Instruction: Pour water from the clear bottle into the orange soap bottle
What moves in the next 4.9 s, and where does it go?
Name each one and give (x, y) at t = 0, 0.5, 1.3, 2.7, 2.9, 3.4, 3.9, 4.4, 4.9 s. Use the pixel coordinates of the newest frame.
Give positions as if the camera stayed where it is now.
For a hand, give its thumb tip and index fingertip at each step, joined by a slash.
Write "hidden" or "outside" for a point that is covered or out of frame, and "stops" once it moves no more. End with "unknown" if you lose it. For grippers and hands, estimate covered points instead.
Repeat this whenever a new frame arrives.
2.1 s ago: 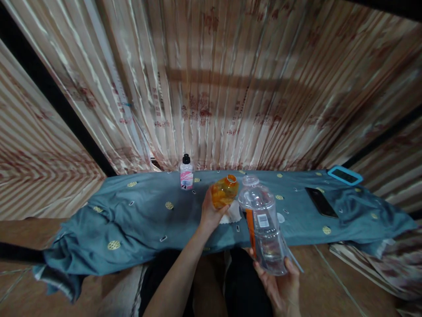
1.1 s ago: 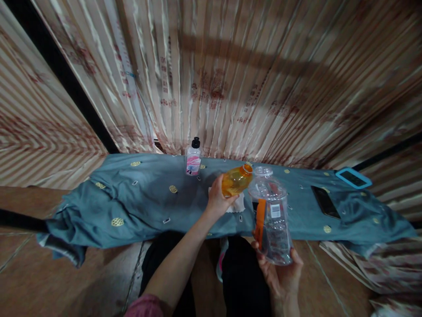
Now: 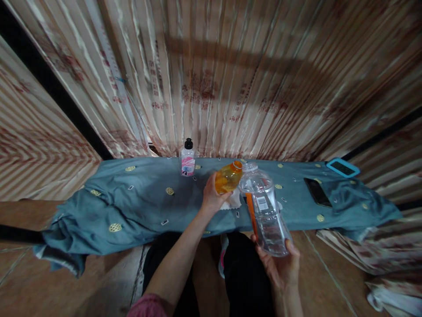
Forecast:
large clear plastic bottle: (265, 211) (268, 214) (270, 217) (275, 225) (275, 226) (276, 228) stops
right hand: (286, 239)/(271, 224) (289, 241)/(278, 224) (293, 253)/(285, 233) (301, 270)/(291, 246) (301, 272)/(291, 245) (300, 276)/(293, 239) (300, 276)/(295, 240) (300, 276)/(295, 241) (301, 278)/(296, 245)

